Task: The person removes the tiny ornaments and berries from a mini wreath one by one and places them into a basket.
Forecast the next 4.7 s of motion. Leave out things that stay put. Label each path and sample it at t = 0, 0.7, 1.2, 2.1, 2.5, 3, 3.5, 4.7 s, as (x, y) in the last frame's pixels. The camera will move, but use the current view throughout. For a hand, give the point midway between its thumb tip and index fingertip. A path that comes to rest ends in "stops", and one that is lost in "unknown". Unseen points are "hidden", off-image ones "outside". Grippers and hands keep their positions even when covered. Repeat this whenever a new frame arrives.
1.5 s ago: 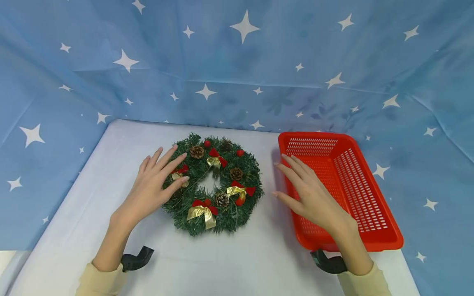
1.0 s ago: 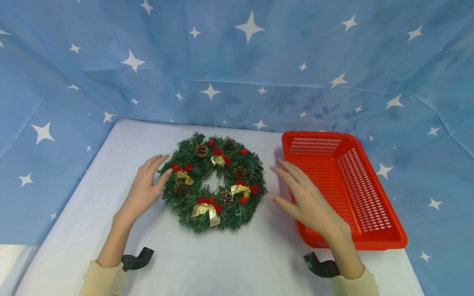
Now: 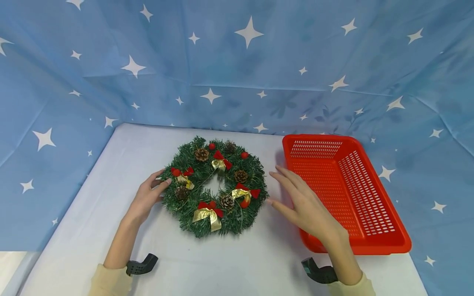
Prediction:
right hand: (273, 189) (266, 195) (255, 200) (241, 204) (234, 204) (227, 206) stops

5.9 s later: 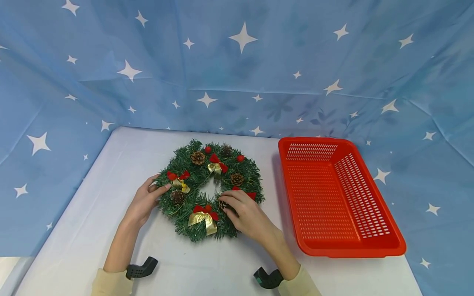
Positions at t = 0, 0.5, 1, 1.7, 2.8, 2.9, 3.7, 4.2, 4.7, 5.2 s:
small brown pine cone: (224, 205) (226, 203) (230, 203) (240, 199) (258, 189) (260, 189) (273, 184) (274, 181) (282, 179) (288, 179)
right hand: (224, 206) (227, 204) (230, 203) (239, 200) (259, 192) (261, 192) (273, 188) (275, 183) (282, 181) (289, 181)

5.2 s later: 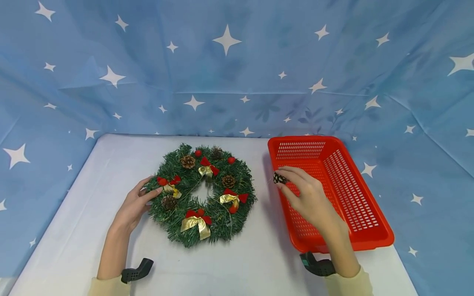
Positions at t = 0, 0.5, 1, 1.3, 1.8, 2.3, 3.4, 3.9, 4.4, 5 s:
small brown pine cone: (279, 178) (283, 177) (283, 176) (286, 176) (287, 177) (289, 176) (295, 165) (295, 163) (294, 164) (290, 166)
right hand: (280, 180) (284, 179) (284, 179) (287, 179) (288, 179) (290, 178) (297, 166) (296, 164) (295, 164) (291, 165)

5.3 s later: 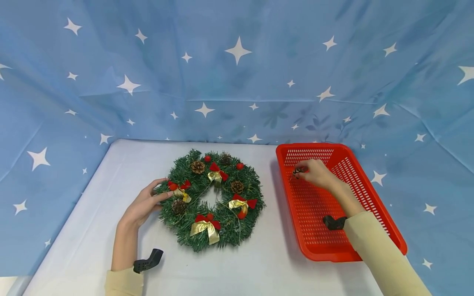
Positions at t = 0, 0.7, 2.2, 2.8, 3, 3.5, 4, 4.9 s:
right hand: (300, 172) (295, 174) (295, 163) (281, 165) (275, 167) (260, 169) (248, 174) (239, 184)

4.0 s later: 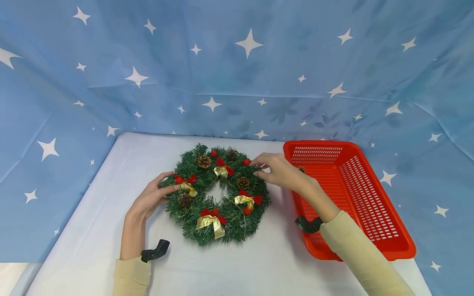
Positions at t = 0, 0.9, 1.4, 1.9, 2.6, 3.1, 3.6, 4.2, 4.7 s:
small brown pine cone: (243, 183) (243, 181) (243, 181) (242, 181) (244, 181) (245, 179) (248, 176) (254, 170) (261, 168)
right hand: (255, 171) (246, 180) (244, 183) (241, 184) (243, 186) (244, 182) (247, 178) (254, 172) (262, 171)

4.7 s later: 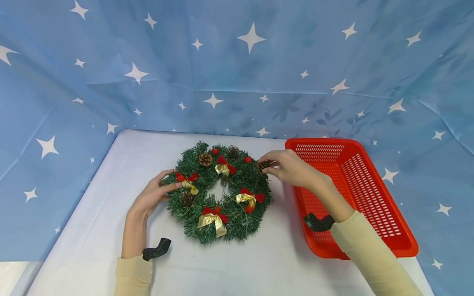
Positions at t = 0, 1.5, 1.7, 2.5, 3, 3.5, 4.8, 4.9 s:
small brown pine cone: (264, 166) (284, 166) (290, 166) (303, 167) (308, 166) (313, 166) stops
right hand: (264, 169) (286, 167) (291, 167) (305, 167) (310, 167) (315, 166) stops

